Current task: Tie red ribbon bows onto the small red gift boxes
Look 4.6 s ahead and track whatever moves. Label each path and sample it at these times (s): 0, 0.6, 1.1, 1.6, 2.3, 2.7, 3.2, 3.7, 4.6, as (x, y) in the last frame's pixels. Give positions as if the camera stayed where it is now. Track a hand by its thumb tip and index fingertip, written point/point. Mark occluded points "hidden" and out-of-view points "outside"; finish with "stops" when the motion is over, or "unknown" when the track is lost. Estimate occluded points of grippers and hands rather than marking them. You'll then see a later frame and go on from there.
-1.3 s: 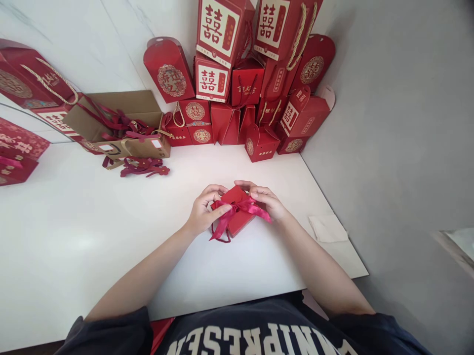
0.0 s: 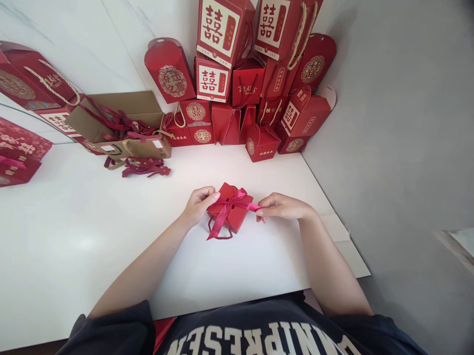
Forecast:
left hand: (220, 193)/(207, 204) (226, 201)/(215, 209) (224, 199)/(214, 209) (227, 200)/(215, 206) (228, 200)/(214, 206) (227, 198)/(209, 205) (236, 208)/(215, 207) (237, 211)/(215, 206) (223, 194)/(214, 206)
right hand: (260, 211)/(263, 220) (232, 207)/(232, 207) (236, 206)/(235, 208) (235, 236)/(228, 223) (251, 192)/(248, 185) (249, 228)/(253, 222) (262, 208)/(257, 212) (248, 216)/(240, 191) (236, 233)/(234, 211)

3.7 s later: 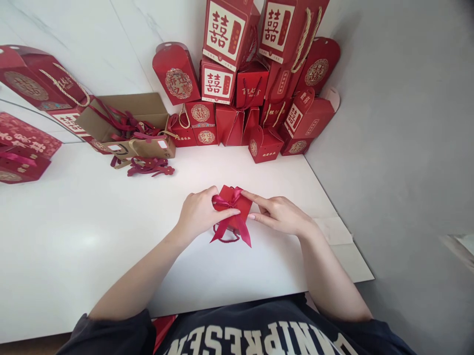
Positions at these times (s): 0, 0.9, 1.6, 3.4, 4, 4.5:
small red gift box with ribbon bow: (233, 209) (231, 210) (234, 209) outside stops
small red gift box with rounded flaps: (265, 145) (265, 145) (265, 145) (265, 145) (265, 145) (254, 159)
left hand: (239, 211)/(218, 205) (226, 194)/(217, 206) (221, 206)/(217, 206) unknown
right hand: (251, 216)/(243, 191) (239, 232)/(237, 211) (260, 251)/(260, 250) (248, 214)/(258, 221) (255, 172)/(251, 170) (237, 173)/(235, 169)

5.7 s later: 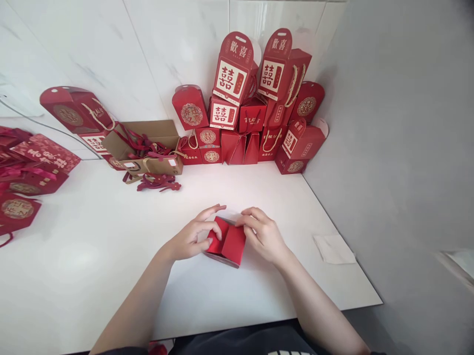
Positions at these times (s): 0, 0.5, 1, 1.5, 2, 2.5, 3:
small red gift box with rounded flaps: (226, 243) (233, 240) (237, 249) (228, 233) (235, 227) (227, 222) (227, 222)
left hand: (215, 240)/(221, 243) (227, 242)/(228, 223) (225, 257)/(228, 234) (212, 222)/(211, 212) (228, 234)/(227, 209) (168, 152)/(168, 149) (181, 152)/(175, 148)
right hand: (246, 224)/(237, 225) (233, 241)/(231, 232) (248, 230)/(240, 232) (238, 248)/(227, 233) (255, 206)/(252, 201) (261, 201)/(260, 202) (256, 201)/(256, 203)

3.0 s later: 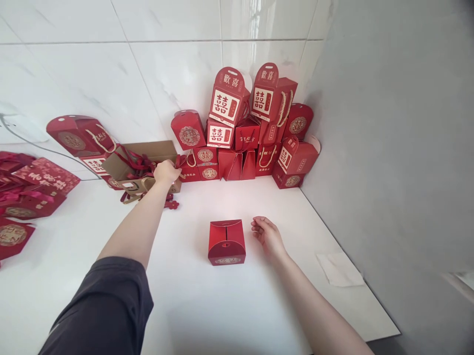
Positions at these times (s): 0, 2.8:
small bundle of red and gold ribbons: (170, 202) (161, 211)
left hand: (182, 171)/(176, 167) (162, 227)/(160, 217)

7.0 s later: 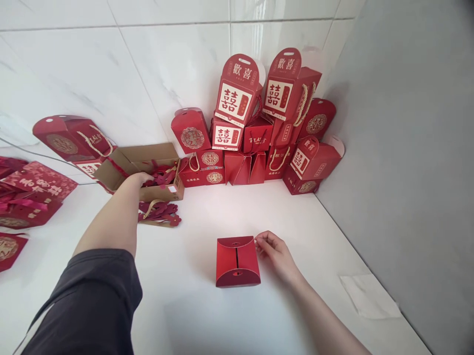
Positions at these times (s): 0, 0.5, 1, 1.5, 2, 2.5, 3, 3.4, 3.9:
long red satin ribbon: hidden hidden hidden hidden (195, 251) (257, 257) (267, 242) (269, 245) (332, 303)
large bunch of red ribbons: (161, 177) (146, 164) (146, 183) stops
left hand: (160, 171)/(156, 169) (134, 164)/(132, 152) unknown
right hand: (258, 237)/(257, 244) (258, 239)/(257, 245) (257, 240)/(256, 245) (257, 241)/(257, 245) (274, 254)/(249, 255) (269, 227)/(255, 216) (320, 185)/(304, 179) (366, 173)/(347, 167) outside

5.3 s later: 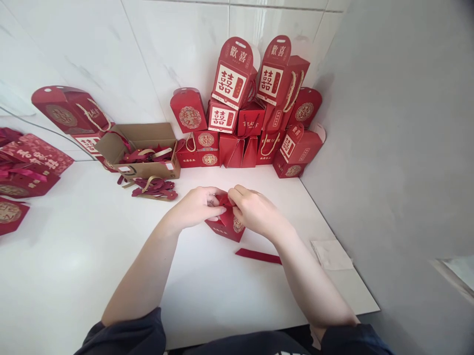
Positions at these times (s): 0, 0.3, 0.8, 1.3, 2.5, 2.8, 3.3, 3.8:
long red satin ribbon: (259, 255) (259, 256) (279, 235) (276, 234) (246, 248) (241, 250) (236, 249) (230, 245)
left hand: (228, 210)/(231, 202) (228, 215)/(232, 206) (236, 217)/(238, 213) (235, 211)/(235, 215) (216, 195)/(215, 200) (215, 185)/(214, 190) (221, 186)/(222, 188) (236, 224)/(224, 225)
right hand: (241, 204)/(233, 206) (239, 209)/(233, 210) (247, 209)/(247, 219) (245, 209)/(245, 220) (233, 209)/(228, 199) (231, 216)/(226, 217) (230, 196)/(226, 188) (232, 185)/(233, 191)

